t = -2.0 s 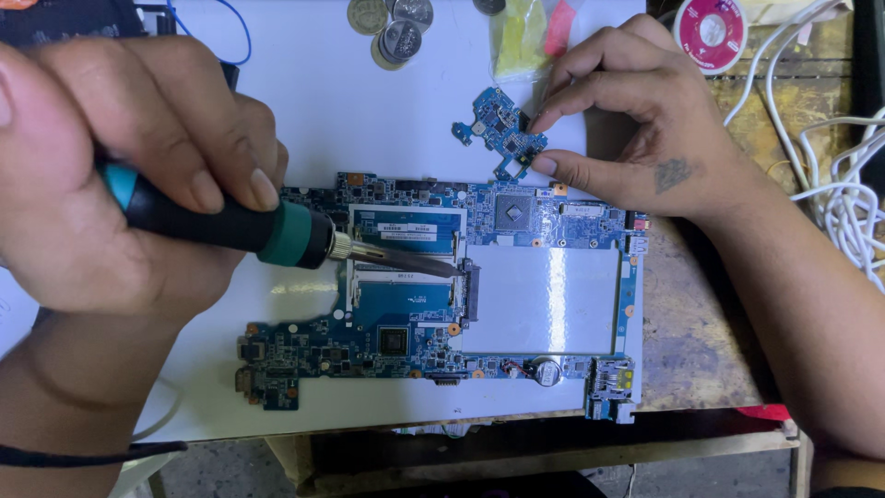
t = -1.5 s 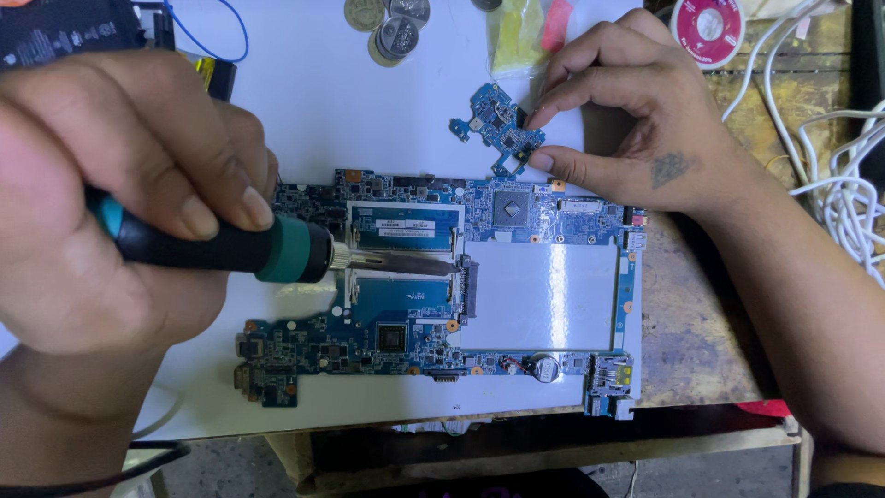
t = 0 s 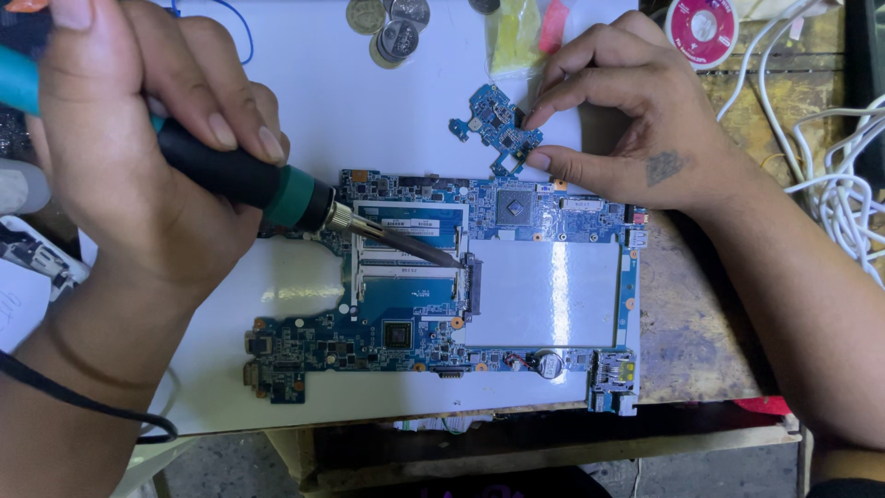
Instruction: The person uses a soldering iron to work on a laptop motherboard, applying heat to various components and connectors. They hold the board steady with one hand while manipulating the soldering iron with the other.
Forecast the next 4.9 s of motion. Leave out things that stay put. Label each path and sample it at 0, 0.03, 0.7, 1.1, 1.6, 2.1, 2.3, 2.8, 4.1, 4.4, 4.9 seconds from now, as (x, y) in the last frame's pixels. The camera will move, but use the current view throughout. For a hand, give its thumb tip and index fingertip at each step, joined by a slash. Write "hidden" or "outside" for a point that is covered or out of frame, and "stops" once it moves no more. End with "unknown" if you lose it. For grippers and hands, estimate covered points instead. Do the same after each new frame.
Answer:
teal and black soldering iron: (242, 176) (242, 176) (233, 175) (239, 190) (247, 169) (241, 175) (242, 178) (233, 197) (194, 150) (197, 152) (199, 161)
left hand: (28, 63)/(193, 176) (30, 62)/(193, 176) (37, 66)/(192, 176) (37, 71)/(190, 180) (52, 63)/(194, 179) (52, 67)/(191, 183) (57, 64)/(195, 181) (42, 59)/(186, 185) outside/(145, 123) (3, 6)/(157, 113) outside/(169, 139)

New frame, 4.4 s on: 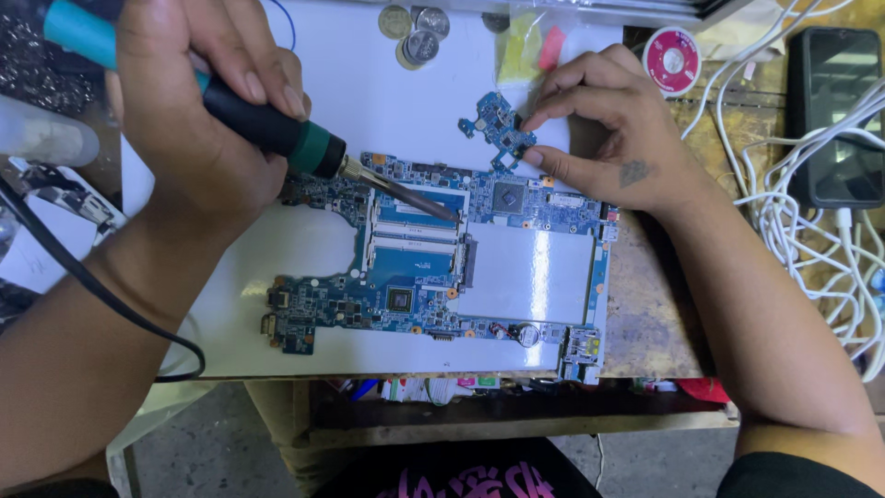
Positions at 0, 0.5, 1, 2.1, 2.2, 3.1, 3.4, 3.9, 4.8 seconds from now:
teal and black soldering iron: (267, 127) (269, 134) (280, 153) (282, 163) (283, 158) (295, 163) (292, 158) (291, 145) (289, 152)
left hand: (162, 6)/(235, 95) (152, 2)/(243, 116) outside/(256, 133) (174, 18)/(253, 130) (176, 26)/(251, 131) (194, 24)/(260, 134) (194, 22)/(259, 132) (210, 33)/(265, 123) (201, 34)/(262, 137)
right hand: (534, 162)/(532, 126) (532, 157)/(531, 120) (530, 156)/(530, 119) (509, 133)/(547, 114) (508, 133)/(546, 114) (508, 124)/(547, 115) (509, 122)/(546, 113) (520, 125)/(549, 113) outside/(689, 477)

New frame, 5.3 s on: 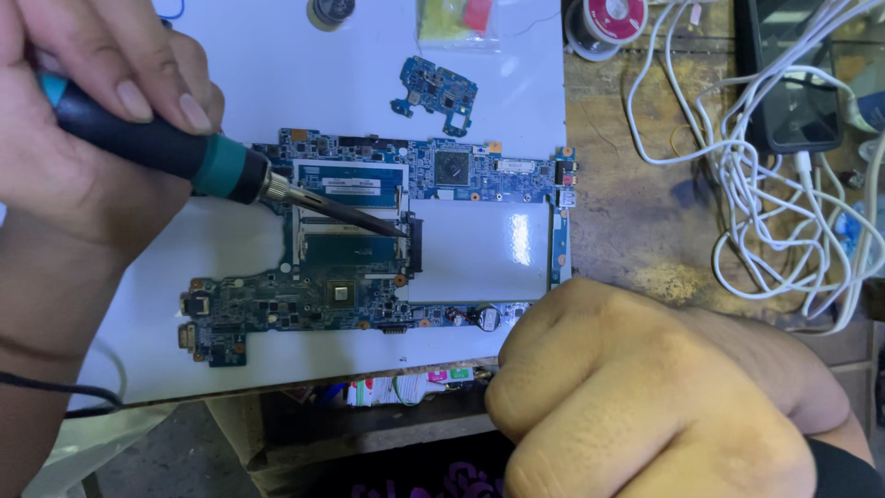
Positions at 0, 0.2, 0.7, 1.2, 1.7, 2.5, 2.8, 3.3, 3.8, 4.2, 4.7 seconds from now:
teal and black soldering iron: (166, 147) (163, 151) (175, 143) (183, 142) (155, 143) (137, 158) (151, 156) (150, 148) (154, 158) (152, 157) (131, 149)
small blue circuit board: (437, 91) (437, 91) (437, 91) (437, 91) (437, 91) (421, 82) stops
left hand: (21, 8)/(145, 131) (14, 7)/(141, 129) (12, 11)/(135, 124) (19, 11)/(142, 120) outside/(116, 105) outside/(114, 136) outside/(115, 138) outside/(116, 127) outside/(130, 135) outside/(120, 146) outside/(97, 126)
right hand: (740, 488)/(710, 466) (703, 488)/(708, 447) outside/(752, 467) outside/(717, 460) (455, 157)/(465, 129) (457, 167)/(452, 109) stops

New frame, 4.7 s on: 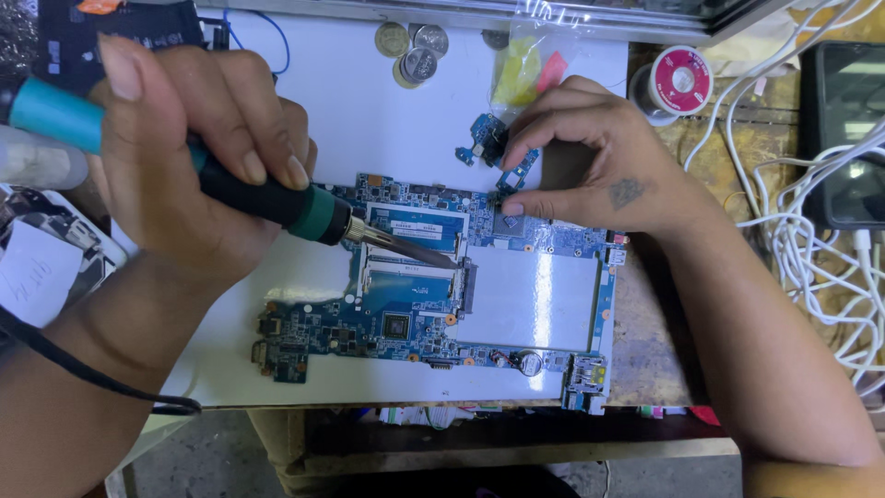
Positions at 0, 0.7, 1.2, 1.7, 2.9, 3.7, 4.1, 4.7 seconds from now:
teal and black soldering iron: (267, 199) (278, 215) (273, 206) (282, 211) stops
left hand: (111, 69)/(237, 175) (144, 107)/(254, 198) (131, 88)/(248, 190) (131, 94)/(251, 186) (135, 77)/(250, 184) stops

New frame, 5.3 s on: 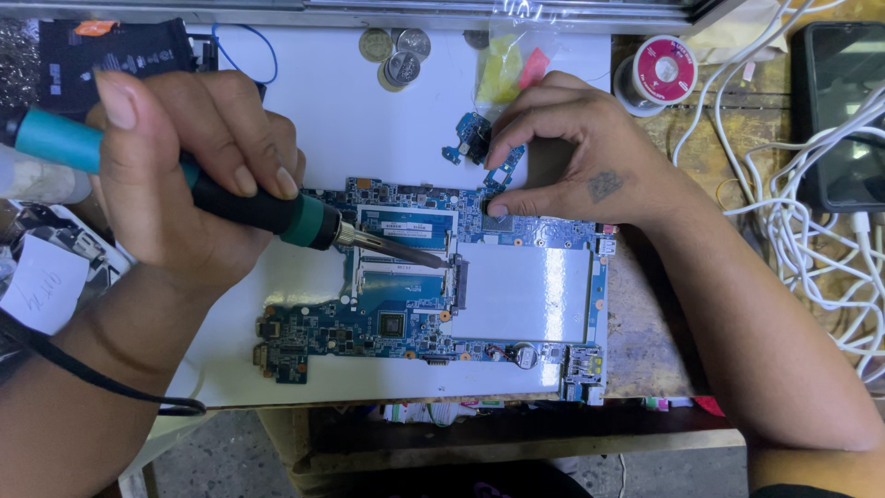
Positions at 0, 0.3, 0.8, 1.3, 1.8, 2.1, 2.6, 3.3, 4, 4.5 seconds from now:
teal and black soldering iron: (260, 210) (264, 210) (262, 213) (263, 212) (263, 216) (264, 211) (263, 211) (264, 210) (260, 201) (241, 176)
left hand: (110, 97)/(231, 191) (115, 99)/(234, 192) (115, 98)/(234, 193) (114, 95)/(232, 193) (116, 101)/(235, 194) (118, 101)/(235, 194) (112, 98)/(231, 193) (108, 91)/(234, 190) (109, 80)/(232, 182) (90, 41)/(204, 156)
right hand: (501, 215)/(496, 168) (500, 215)/(495, 169) (500, 215)/(496, 169) (500, 216)/(495, 168) (499, 216)/(496, 168) (500, 216)/(495, 169) (499, 216)/(496, 168) (499, 210)/(497, 168) (503, 185)/(503, 161) (504, 183)/(501, 158)

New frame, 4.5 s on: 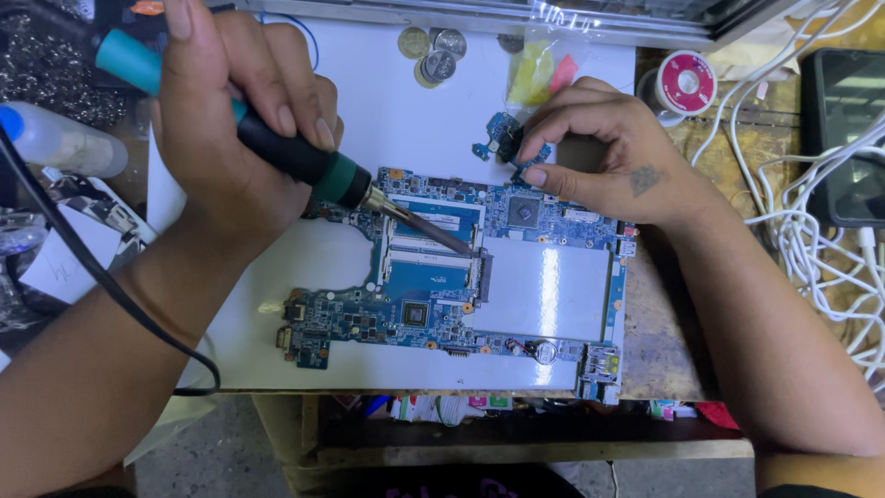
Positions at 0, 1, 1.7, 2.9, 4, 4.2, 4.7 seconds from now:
teal and black soldering iron: (296, 156) (318, 126) (331, 171) (346, 130) (318, 164) (308, 170) (306, 177)
small blue circuit board: (509, 141) (517, 134) (520, 137) (499, 125) stops
blue laptop motherboard: (460, 278) (460, 278) (460, 278) (460, 278) (487, 259) stops
left hand: (179, 18)/(261, 137) (232, 21)/(285, 97) (246, 34)/(306, 141) (289, 41)/(335, 99) (278, 65)/(307, 134) (280, 65)/(309, 141) (310, 71)/(324, 144)
right hand: (532, 183)/(531, 158) (535, 191)/(533, 157) (538, 198)/(534, 158) (548, 242)/(511, 178) (567, 217)/(522, 155) (566, 217)/(526, 155) (562, 216)/(533, 156)

